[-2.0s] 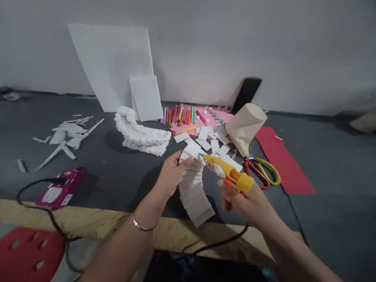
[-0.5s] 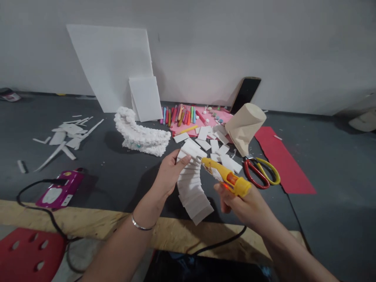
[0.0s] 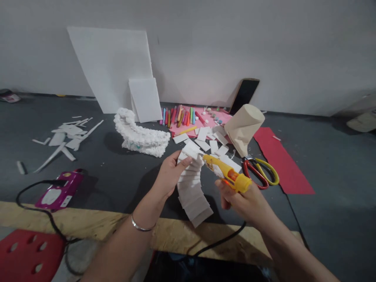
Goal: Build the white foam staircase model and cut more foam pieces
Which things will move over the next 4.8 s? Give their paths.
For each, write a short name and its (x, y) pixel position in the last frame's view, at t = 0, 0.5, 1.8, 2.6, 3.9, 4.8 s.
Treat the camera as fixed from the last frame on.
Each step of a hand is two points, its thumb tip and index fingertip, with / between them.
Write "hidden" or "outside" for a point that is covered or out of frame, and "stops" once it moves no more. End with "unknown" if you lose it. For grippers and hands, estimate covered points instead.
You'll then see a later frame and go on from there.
yellow hot glue gun: (229, 175) (225, 175) (236, 205) (235, 209) stops
small white foam rectangle: hidden hidden (227, 165) (229, 163) (214, 143) (201, 146)
left hand: (193, 157)/(193, 156) (194, 158)/(194, 157) (185, 151)/(185, 151) (183, 152)/(190, 151) (189, 156)/(192, 155) (190, 156)/(194, 155)
right hand: (214, 180)/(224, 205) (211, 182)/(222, 204) (252, 214)/(239, 199) (227, 168)/(234, 167) (218, 145)/(212, 142) (207, 147)/(211, 151)

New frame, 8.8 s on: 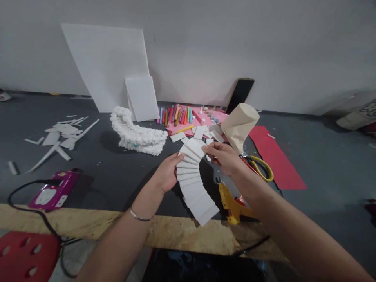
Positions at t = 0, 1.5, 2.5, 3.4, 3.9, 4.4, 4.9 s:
white foam staircase model: (191, 184) (191, 184) (191, 184) (191, 184) (188, 180) (184, 172) (183, 169)
left hand: (187, 155)/(190, 154) (187, 155)/(191, 154) (187, 155)/(191, 154) (188, 155)/(191, 154) (185, 153)/(189, 152) (176, 149)/(181, 146) (174, 149)/(181, 147)
right hand: (202, 147)/(210, 154) (202, 147)/(208, 153) (201, 148)/(208, 153) (201, 148)/(208, 154) (211, 146)/(212, 150) (220, 199)/(212, 196) (200, 204)/(205, 180)

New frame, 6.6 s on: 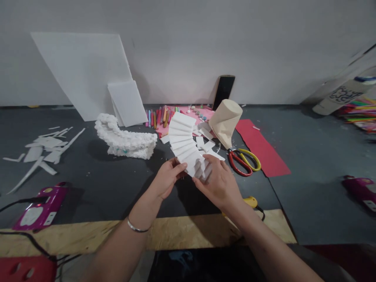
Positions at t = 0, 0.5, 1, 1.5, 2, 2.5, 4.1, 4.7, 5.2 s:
white foam staircase model: (184, 146) (184, 146) (186, 145) (186, 145) (182, 144) (177, 145) (147, 219) (144, 226) (143, 225)
left hand: (190, 163)/(189, 159) (189, 162)/(190, 159) (189, 162)/(188, 159) (188, 161)/(185, 159) (185, 158)/(182, 156) (179, 157)/(172, 155) (187, 194)/(192, 196) (187, 195)/(193, 198) (188, 196)/(195, 199)
right hand: (197, 176)/(203, 157) (198, 177)/(202, 158) (197, 176)/(202, 157) (195, 175)/(202, 156) (193, 176)/(199, 155) (234, 203)/(231, 186) (253, 220)/(247, 228) (241, 220)/(251, 225) (238, 219)/(254, 226)

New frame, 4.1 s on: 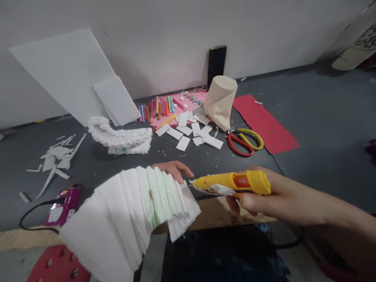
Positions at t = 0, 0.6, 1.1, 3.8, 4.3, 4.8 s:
white foam staircase model: (135, 211) (131, 218) (129, 218) (137, 217) (139, 214) (154, 183)
yellow hot glue gun: (234, 183) (225, 185) (226, 185) hidden hidden (230, 176)
left hand: (173, 184)/(182, 185) (171, 186)/(182, 187) (172, 186)/(183, 188) (168, 187)/(182, 185) (170, 181)/(182, 185) (164, 169)/(176, 168)
right hand: (234, 203)/(236, 210) (222, 204)/(237, 207) (219, 203)/(240, 208) unknown

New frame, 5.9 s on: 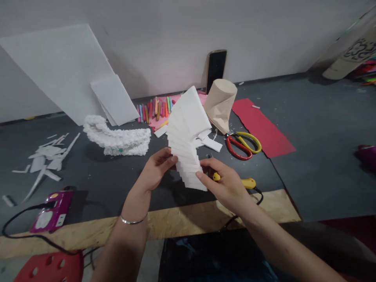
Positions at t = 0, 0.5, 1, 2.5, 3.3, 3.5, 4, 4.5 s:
white foam staircase model: (184, 141) (187, 140) (193, 139) (191, 144) (188, 136) (192, 131) (207, 113) (200, 120)
left hand: (179, 157)/(176, 158) (182, 158)/(180, 157) (187, 161)/(188, 162) (183, 161)/(182, 162) (183, 156)/(178, 160) (187, 152)/(181, 156) (204, 127)/(198, 132) (201, 134)/(198, 138)
right hand: (199, 172)/(197, 167) (198, 166)/(199, 166) (201, 157)/(203, 162) (196, 157)/(202, 164) (195, 154)/(202, 159) (199, 149)/(205, 155) (213, 126)/(218, 135) (209, 132)/(213, 140)

